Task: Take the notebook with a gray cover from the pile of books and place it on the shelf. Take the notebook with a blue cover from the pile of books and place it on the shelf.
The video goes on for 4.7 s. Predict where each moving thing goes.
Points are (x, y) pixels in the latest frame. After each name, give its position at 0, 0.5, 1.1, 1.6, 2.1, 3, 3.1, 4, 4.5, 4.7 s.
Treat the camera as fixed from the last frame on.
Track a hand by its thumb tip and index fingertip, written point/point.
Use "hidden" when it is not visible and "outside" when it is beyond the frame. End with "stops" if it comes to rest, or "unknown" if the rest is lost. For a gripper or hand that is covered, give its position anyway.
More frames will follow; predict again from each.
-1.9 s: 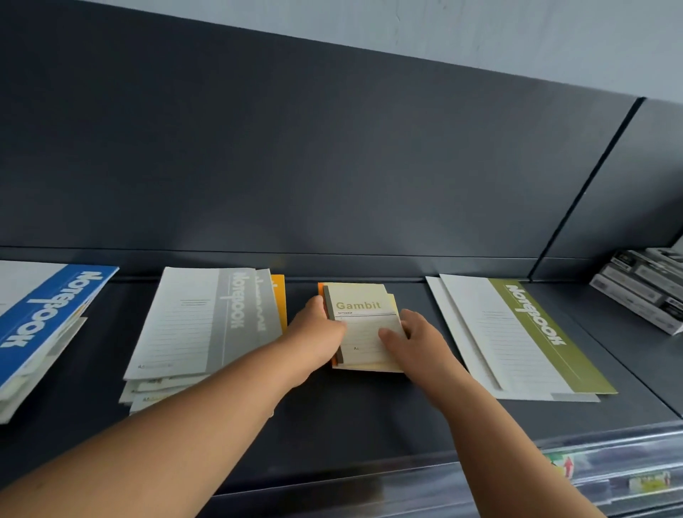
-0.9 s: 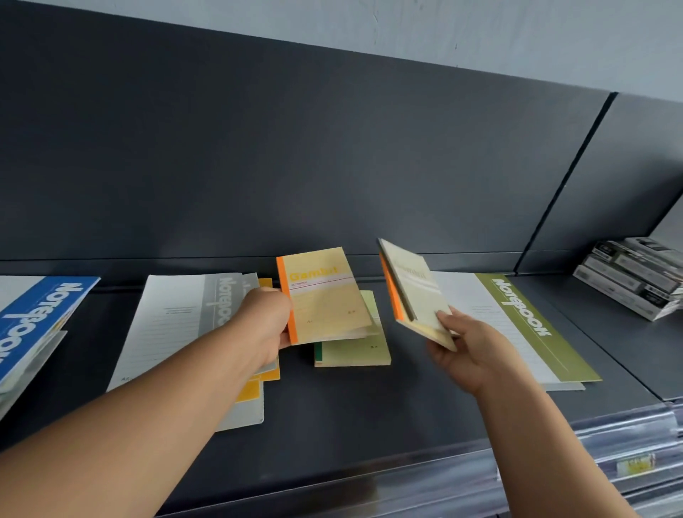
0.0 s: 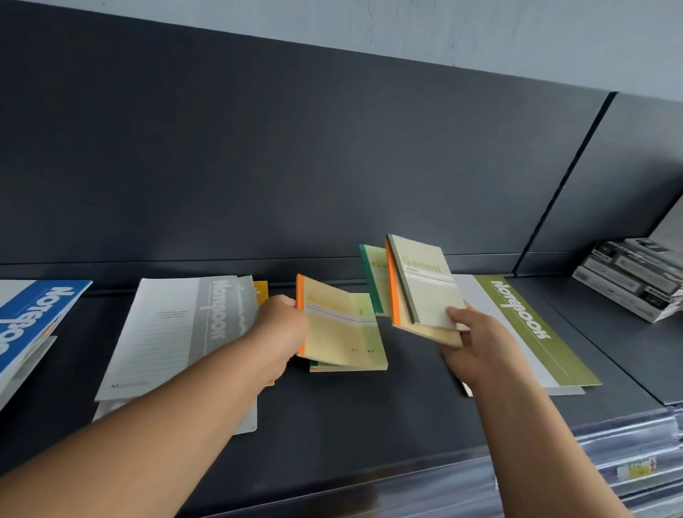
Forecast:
small gray and orange Gambit notebooks bunch: (424, 284) (341, 321) stops
left hand: (293, 317)/(312, 313) (342, 334)/(333, 306) (294, 332)/(262, 264) outside outside outside outside outside outside outside
right hand: (442, 313)/(439, 295) (365, 336)/(352, 319) (304, 323)/(321, 283) (49, 336)/(84, 279) outside outside/(22, 353) outside/(8, 359) (5, 342)/(2, 328) outside outside/(38, 350)

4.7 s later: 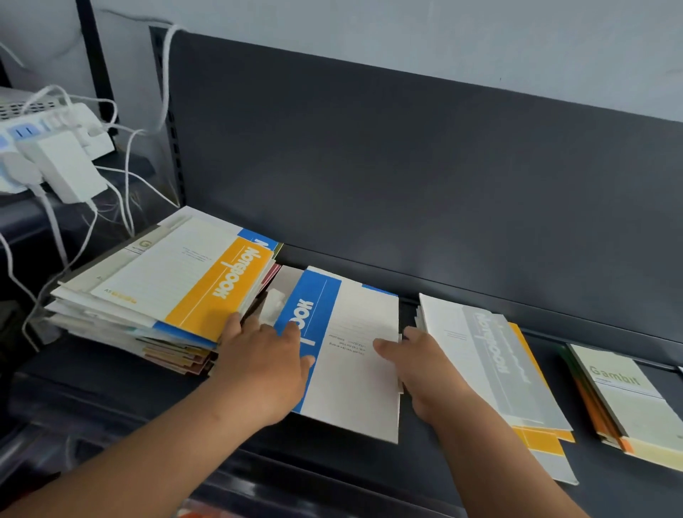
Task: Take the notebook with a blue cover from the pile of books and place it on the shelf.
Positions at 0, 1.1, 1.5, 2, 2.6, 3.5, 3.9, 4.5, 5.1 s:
white notebook with blue band: (339, 350) (413, 292) (437, 302) (471, 312) (526, 351) (482, 412) (464, 415) (477, 378) (509, 349)
white notebook with blue band: (376, 290) (467, 217) (500, 221) (538, 236) (463, 308) (454, 316) (407, 336) (358, 325) (402, 332)
pair of gray notebooks: (273, 303) (328, 265) (354, 256) (392, 268) (429, 282) (391, 317) (344, 320) (266, 290) (312, 284)
left hand: (313, 344)/(295, 315) (331, 276)/(308, 254) (373, 288)/(389, 296) (407, 299)/(422, 306) (441, 313)/(448, 312) (417, 341)/(422, 335) (376, 349)/(381, 345) (297, 318)/(302, 304) (335, 316)/(353, 315)
right hand: (372, 341)/(381, 337) (444, 327)/(431, 298) (465, 336)/(454, 303) (501, 347)/(506, 321) (576, 368)/(564, 349) (444, 317)/(465, 264) (420, 369)/(431, 345) (441, 346)/(462, 328) (457, 362)/(456, 356)

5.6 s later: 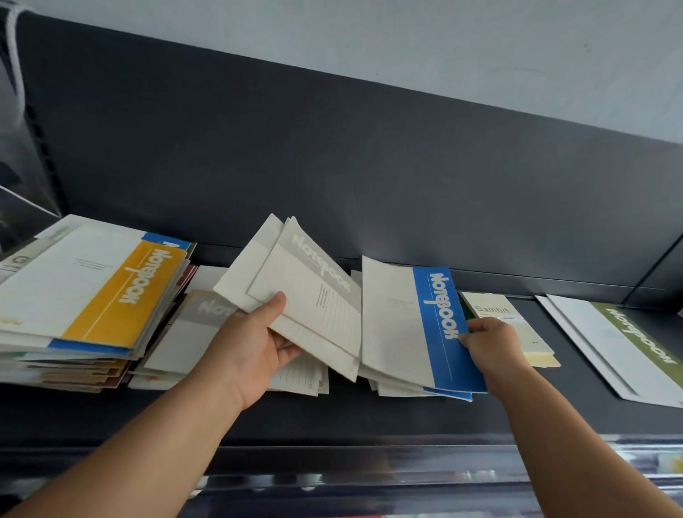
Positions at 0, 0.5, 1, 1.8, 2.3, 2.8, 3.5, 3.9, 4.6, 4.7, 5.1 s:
white notebook with blue band: (416, 326) (458, 360) (458, 360) (458, 360) (458, 360) (439, 339) (523, 289) (656, 305) (673, 355) (668, 366) (668, 366)
pair of gray notebooks: (299, 296) (289, 264) (370, 306) (589, 335) (542, 321) (496, 323) (533, 314) (657, 323) outside outside (606, 317)
left hand: (288, 296)/(293, 281) (252, 255)/(248, 234) (338, 264)/(338, 250) (560, 329)/(571, 313) (447, 316)/(421, 297) (395, 342)/(359, 333) (440, 289)/(441, 281) (566, 298)/(570, 293) (617, 345)/(599, 343) (625, 343)/(592, 325) (595, 328)/(568, 288)
right hand: (462, 337)/(459, 331) (418, 292)/(427, 275) (401, 308)/(398, 296) (614, 333)/(605, 327) (574, 317)/(568, 308) (526, 317)/(519, 308) (562, 314)/(557, 303) outside outside outside (637, 316)/(634, 306)

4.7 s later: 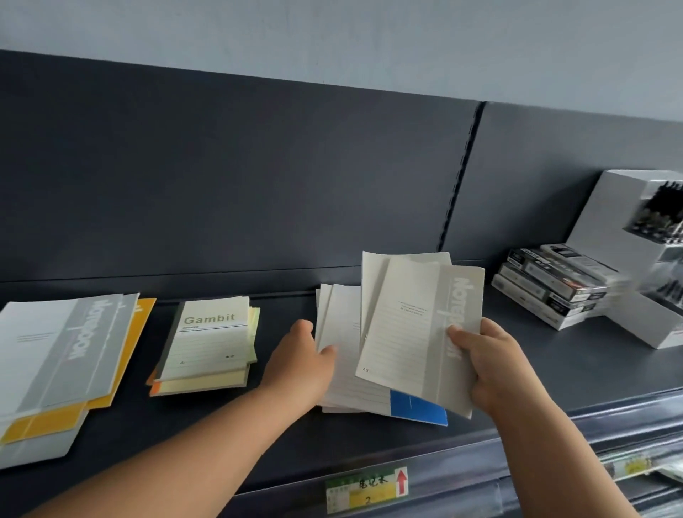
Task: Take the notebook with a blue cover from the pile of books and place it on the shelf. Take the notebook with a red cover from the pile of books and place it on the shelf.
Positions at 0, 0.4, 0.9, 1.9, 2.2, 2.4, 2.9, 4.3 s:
pair of gray notebooks: (420, 332) (319, 310) (98, 357) (37, 362) stops
left hand: (330, 340)/(312, 322) (238, 333)/(217, 285) outside outside outside outside outside outside
right hand: (446, 326)/(447, 316) (344, 304)/(339, 292) (118, 342)/(118, 332) outside outside outside outside outside

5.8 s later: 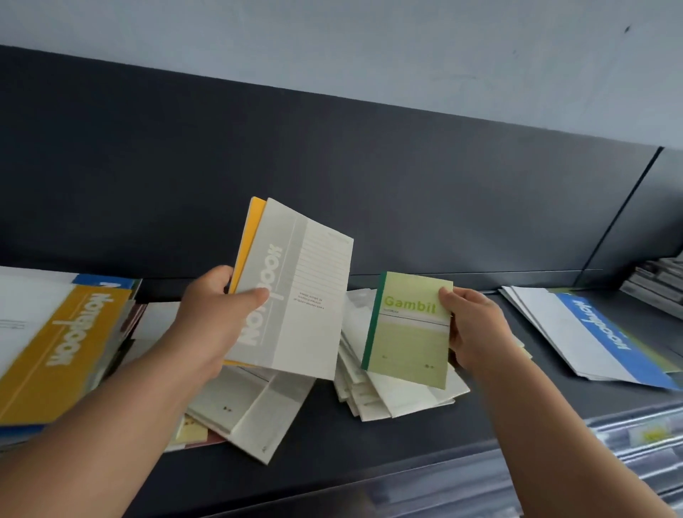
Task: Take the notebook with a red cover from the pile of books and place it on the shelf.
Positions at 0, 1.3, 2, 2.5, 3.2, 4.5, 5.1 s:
gray and yellow notebooks bunch: (293, 288) (428, 305) (424, 310) (448, 347) (406, 307) (382, 343) (382, 343)
small green Gambit notebook: (409, 328) (483, 309) stops
small gray Gambit notebook: (226, 397) (226, 397) (226, 397) (226, 397) (226, 397) (235, 382) (305, 310)
gray notebook: (272, 414) (272, 414) (272, 414) (272, 414) (272, 414) (261, 425) (303, 368)
left hand: (266, 287)/(265, 283) (395, 279)/(385, 285) (398, 291)/(403, 293) (414, 257)/(411, 267) (366, 318)/(379, 318) (207, 393)/(172, 354) (266, 342)/(268, 329)
right hand: (438, 290)/(431, 294) (446, 303)/(444, 299) (438, 304)/(433, 299) (448, 292)/(440, 285) (427, 308)/(416, 294) (265, 363)/(277, 359) (335, 313)/(329, 306)

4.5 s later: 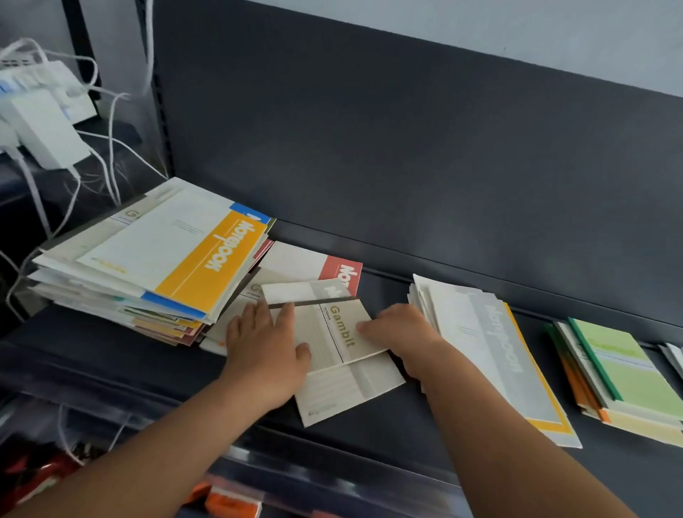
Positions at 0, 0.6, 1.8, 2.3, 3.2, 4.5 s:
small gray Gambit notebook: (329, 333) (413, 291) (601, 356) (619, 371) (625, 373) (625, 373)
gray notebook: (341, 379) (396, 346) (486, 354) stops
red-banded notebook with small Gambit notebooks on top: (304, 269) (304, 269) (304, 269) (304, 269) (304, 269) (318, 301)
left hand: (306, 333)/(287, 289) (371, 308)/(374, 297) (586, 348)/(601, 352) (618, 359)/(601, 325) (348, 313)/(334, 278) (312, 320)/(300, 289)
right hand: (359, 327)/(370, 327) (443, 304)/(438, 294) (664, 359)/(645, 350) outside/(665, 369) (403, 321)/(414, 283) (347, 320)/(342, 303)

